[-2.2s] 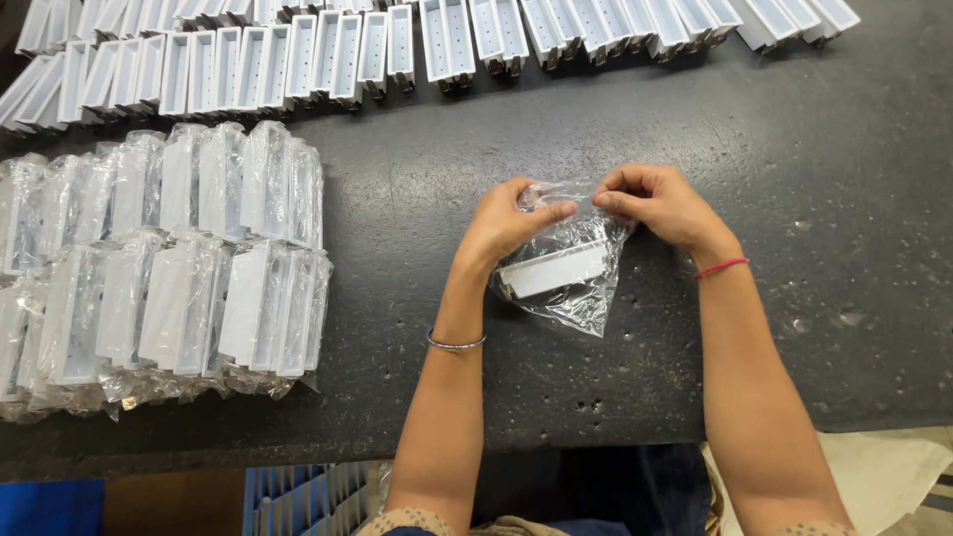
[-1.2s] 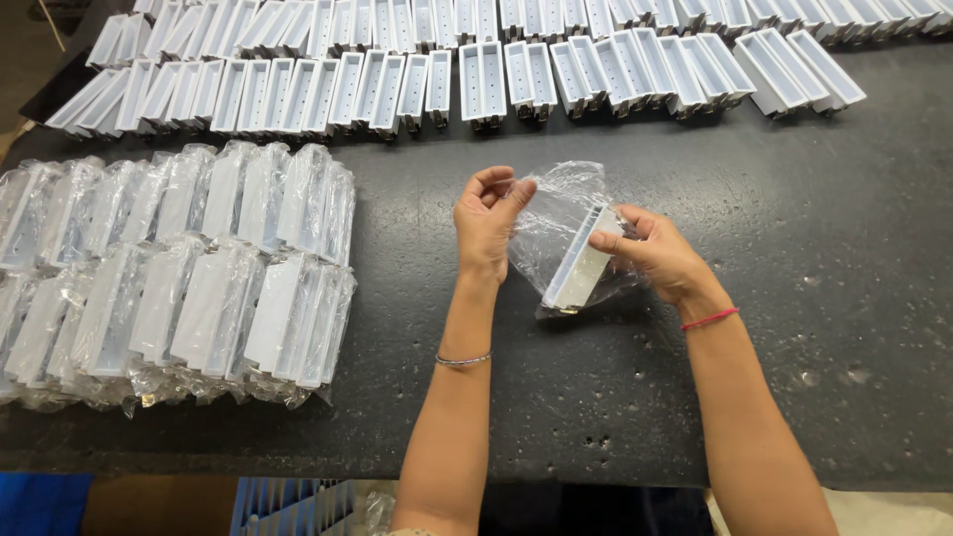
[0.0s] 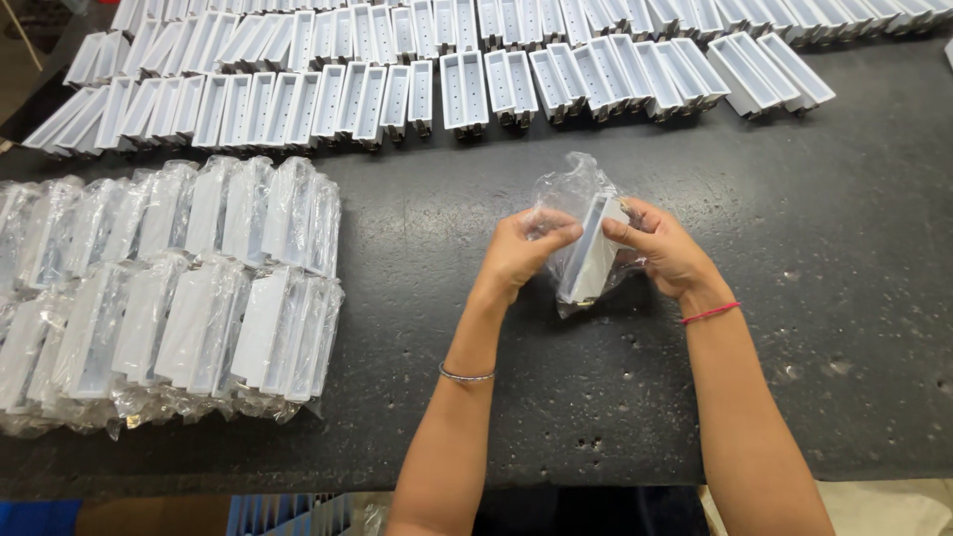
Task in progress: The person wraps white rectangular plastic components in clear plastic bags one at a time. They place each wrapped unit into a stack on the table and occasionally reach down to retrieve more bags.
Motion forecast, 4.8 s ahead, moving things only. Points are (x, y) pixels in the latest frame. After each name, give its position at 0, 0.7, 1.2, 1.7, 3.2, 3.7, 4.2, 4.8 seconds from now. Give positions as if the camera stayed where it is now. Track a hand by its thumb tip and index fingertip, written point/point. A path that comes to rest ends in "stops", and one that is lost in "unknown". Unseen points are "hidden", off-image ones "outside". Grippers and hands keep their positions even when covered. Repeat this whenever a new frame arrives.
white rectangular plastic component: (591, 250) (593, 248) (573, 273) (554, 227) (571, 234) (582, 241) (578, 239) (585, 244)
clear plastic bag: (584, 234) (597, 233) (584, 254) (573, 222) (584, 222) (597, 231) (591, 232) (590, 243)
left hand: (579, 230)/(576, 221) (587, 232)/(578, 190) (592, 243)/(576, 203) (558, 226)/(551, 187) (570, 244)/(592, 202) (575, 246)/(600, 212) (570, 241)/(587, 217) (578, 250)/(600, 218)
right hand: (608, 223)/(597, 213) (617, 223)/(602, 206) (596, 254)/(582, 229) (613, 215)/(610, 194) (596, 215)/(581, 213) (588, 222)/(582, 217) (614, 207)/(583, 208) (594, 225)/(583, 215)

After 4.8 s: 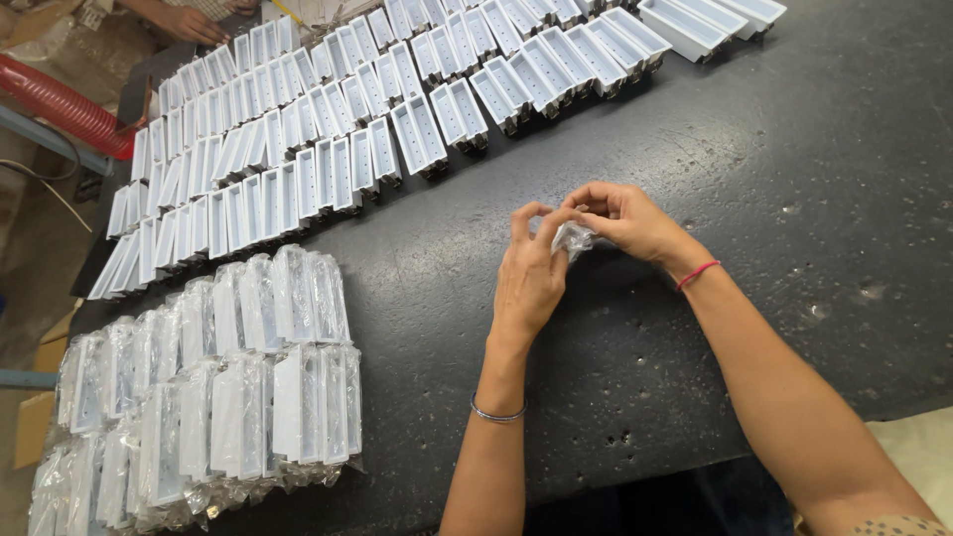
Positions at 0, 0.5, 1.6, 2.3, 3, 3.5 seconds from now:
white rectangular plastic component: (567, 240) (551, 235) (555, 233) (562, 234) (547, 237) (570, 232)
clear plastic bag: (572, 237) (557, 230) (557, 231) (562, 233) (551, 236) (571, 229)
left hand: (560, 248)/(569, 213) (546, 240)/(543, 213) (550, 241)/(545, 203) (559, 237)/(557, 213) stops

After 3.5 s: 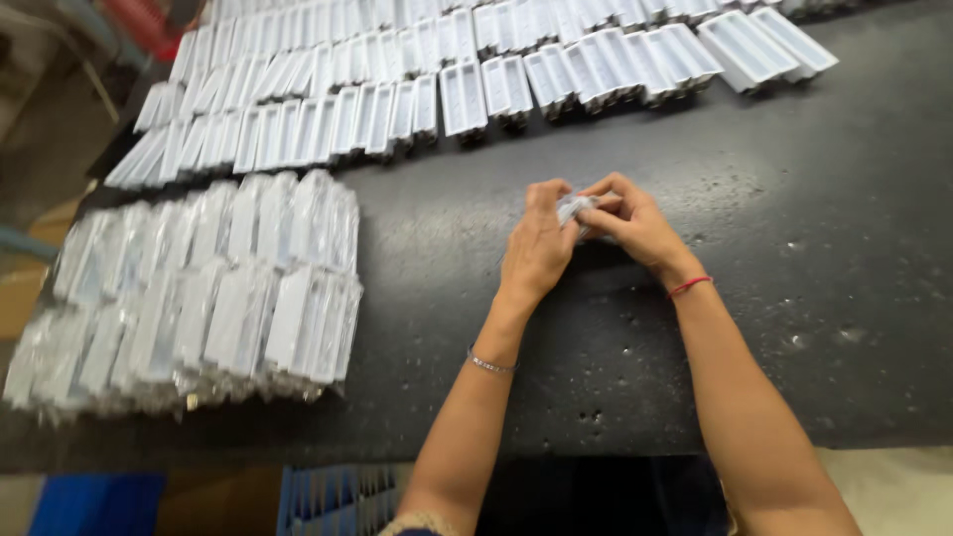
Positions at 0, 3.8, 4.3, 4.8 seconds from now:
right hand: (583, 213)/(581, 200) (864, 485)/(867, 479) (821, 457)/(852, 469) outside

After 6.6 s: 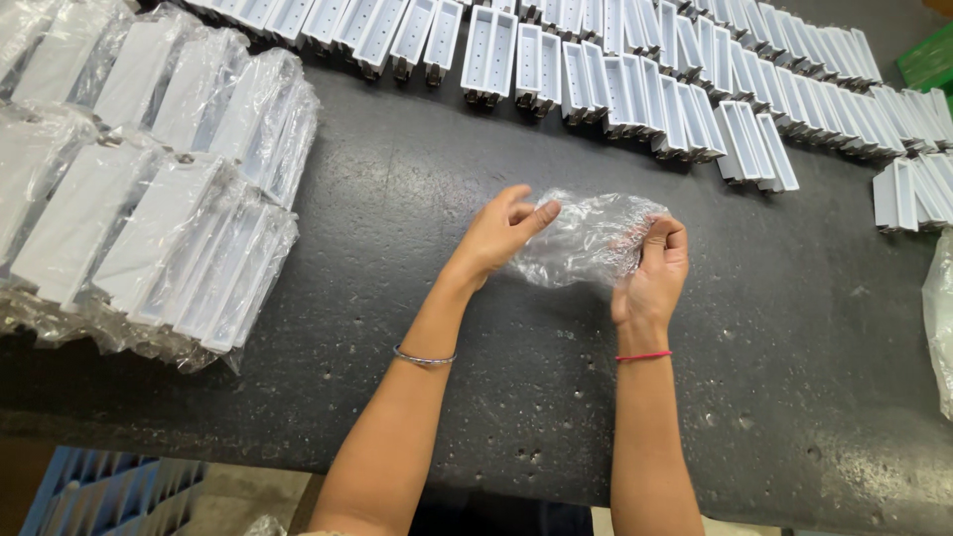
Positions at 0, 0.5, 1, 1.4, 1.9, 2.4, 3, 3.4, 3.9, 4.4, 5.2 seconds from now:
clear plastic bag: (587, 238) (580, 240) (555, 220) (545, 219) (544, 227) (561, 234) (543, 235) (543, 239) (536, 249) (565, 221) (461, 185)
left hand: (557, 210)/(526, 188) (540, 193)/(534, 207) (502, 175)/(494, 189) (493, 175)/(489, 192) (503, 177)/(493, 190) (532, 190)/(511, 195) (489, 176)/(474, 196) (483, 175)/(471, 193) (482, 175)/(483, 192) (496, 190)/(481, 200) (502, 221)/(510, 191)
right hand: (665, 222)/(652, 223) (661, 223)/(641, 242) (706, 229)/(690, 240) (746, 248)/(683, 253) (588, 242)/(602, 235) (598, 257)/(586, 235) (570, 281)/(583, 214) (581, 282)/(590, 213) (578, 287)/(584, 217) (598, 270)/(621, 207) (607, 229)/(609, 214)

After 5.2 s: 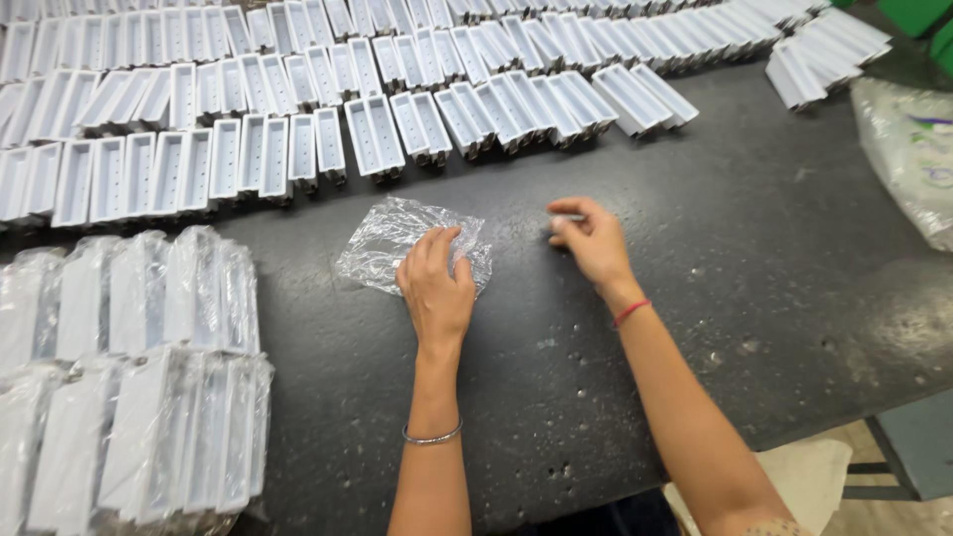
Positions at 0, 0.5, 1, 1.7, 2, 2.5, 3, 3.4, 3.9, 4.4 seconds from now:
clear plastic bag: (410, 247) (407, 224) (420, 230) (483, 235) (492, 238) (490, 238) (509, 306) (518, 326) (511, 277) (509, 285)
white rectangular plastic component: (624, 101) (612, 95) (601, 205) (492, 232) (478, 238) (476, 241) (502, 317) (519, 340) (524, 292) (539, 295)
left hand: (460, 260)/(454, 232) (462, 238)/(453, 210) (468, 247)/(465, 213) (536, 246)/(533, 222) (544, 248)/(541, 225) (543, 251)/(540, 220) (502, 264)/(454, 224) (529, 295)/(499, 278) (511, 250)/(510, 244) (393, 224)/(407, 233)
right hand: (558, 222)/(554, 208) (622, 139)/(637, 122) (648, 200)/(639, 206) (541, 254)/(533, 253) (534, 263)/(529, 252) (527, 273)/(515, 249) (546, 306)/(530, 295) (541, 268)/(533, 270) (552, 242)/(536, 223) (538, 265)/(523, 256)

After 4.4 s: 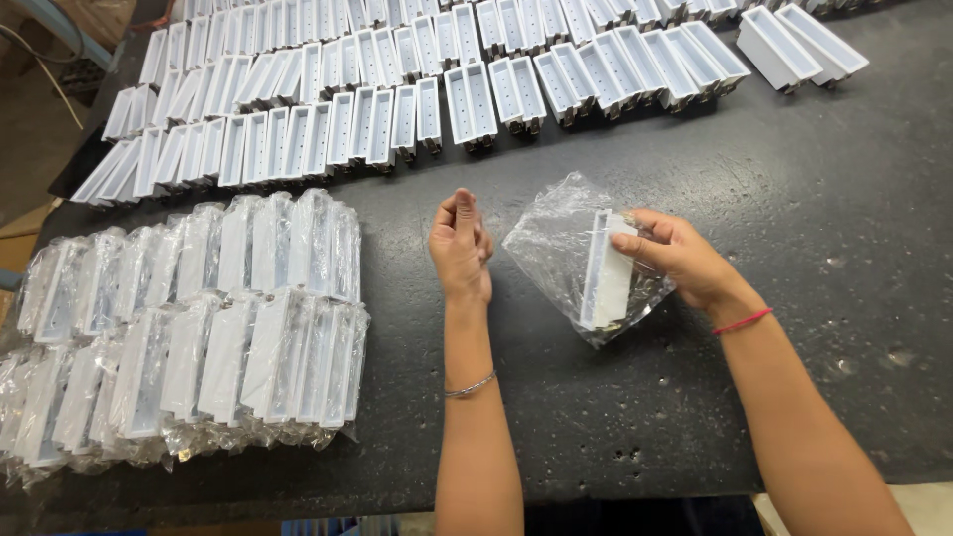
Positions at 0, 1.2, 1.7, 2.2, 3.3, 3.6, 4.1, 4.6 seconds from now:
clear plastic bag: (585, 259) (587, 244) (605, 257) (602, 265) (610, 233) (617, 242) (623, 235) (638, 242)
white rectangular plastic component: (608, 271) (602, 265) (599, 272) (598, 283) (599, 250) (606, 254) (613, 249) (623, 249)
left hand: (470, 191)/(485, 200) (555, 216)/(547, 215) (589, 243)/(579, 209) (605, 244)/(553, 207) (612, 233)/(586, 217) (620, 242)/(591, 219) (624, 247)/(600, 219) (618, 256)/(637, 217)
right hand: (619, 241)/(604, 229) (619, 239)/(603, 221) (618, 242)/(601, 220) (618, 253)/(599, 227) (676, 199)/(663, 184) (650, 236)/(635, 205) (644, 225)/(627, 209) (649, 219)/(649, 209)

